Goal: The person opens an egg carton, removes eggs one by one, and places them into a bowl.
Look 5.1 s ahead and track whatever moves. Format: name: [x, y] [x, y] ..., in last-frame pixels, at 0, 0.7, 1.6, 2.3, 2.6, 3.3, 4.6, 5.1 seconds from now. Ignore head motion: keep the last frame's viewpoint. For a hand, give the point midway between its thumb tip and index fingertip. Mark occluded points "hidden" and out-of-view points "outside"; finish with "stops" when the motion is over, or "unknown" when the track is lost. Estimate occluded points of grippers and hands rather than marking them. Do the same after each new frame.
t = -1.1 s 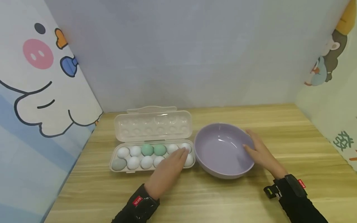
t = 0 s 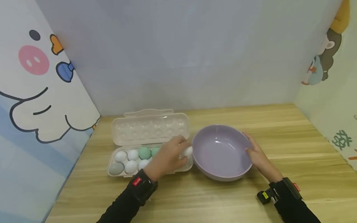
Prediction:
white egg: [187, 152] [222, 148] [223, 157] [220, 159] stops
white egg: [183, 150] [183, 150] [183, 150] [183, 150] [185, 153] [185, 148] [220, 144] [218, 146]
left hand: [187, 149] [217, 146] [216, 153] [182, 149] [182, 149] [183, 145] [213, 140] [210, 141]

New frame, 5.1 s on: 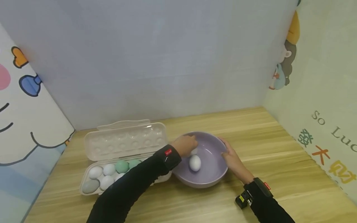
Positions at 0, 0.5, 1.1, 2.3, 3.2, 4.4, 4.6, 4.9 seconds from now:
white egg: [148, 163] [148, 163] [151, 163] [178, 153] [185, 158] [189, 164] stops
left hand: [189, 147] [158, 147] [146, 160] [177, 152] [181, 155] [147, 167] [145, 171] [146, 172]

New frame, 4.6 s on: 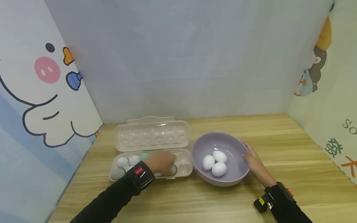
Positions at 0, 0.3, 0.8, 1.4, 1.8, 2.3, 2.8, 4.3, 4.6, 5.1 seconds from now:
gray-green egg: [172, 170] [172, 170] [173, 163] [198, 146] [208, 147] [209, 151] [208, 153] stops
mint green egg: [158, 157] [158, 157] [158, 157] [158, 157] [158, 157] [158, 157] [158, 157] [160, 158] [161, 154] [185, 149]
left hand: [168, 165] [169, 165] [171, 160] [194, 146] [205, 145] [205, 149] [206, 150] [157, 155] [159, 152] [180, 148]

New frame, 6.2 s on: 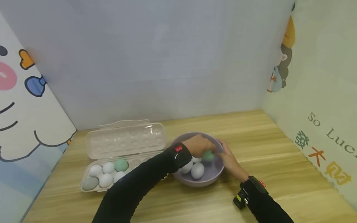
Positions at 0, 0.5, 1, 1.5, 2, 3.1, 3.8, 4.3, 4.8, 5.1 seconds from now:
white egg: [133, 176] [133, 176] [133, 176] [133, 176] [133, 176] [146, 160] [184, 148] [194, 145] [196, 148] [195, 149]
left hand: [206, 151] [206, 155] [193, 148] [145, 152] [132, 172] [144, 159] [181, 145] [189, 142] [190, 144] [189, 145]

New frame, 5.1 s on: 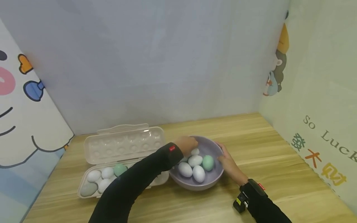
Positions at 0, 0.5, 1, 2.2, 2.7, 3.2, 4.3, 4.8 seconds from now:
mint green egg: [120, 170] [120, 170] [120, 170] [144, 153] [187, 171] [189, 177] stops
left hand: [188, 148] [166, 145] [125, 161] [142, 152] [182, 168] [185, 174] [143, 160] [121, 177]

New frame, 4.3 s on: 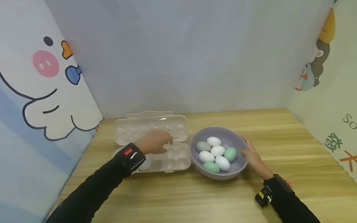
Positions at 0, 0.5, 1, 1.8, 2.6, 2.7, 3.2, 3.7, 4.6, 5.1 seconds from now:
white egg: [145, 165] [144, 166] [147, 160] [201, 141] [226, 144] stops
left hand: [167, 147] [146, 161] [148, 156] [196, 139] [223, 141] [224, 142] [226, 144] [215, 134] [140, 149] [138, 153]

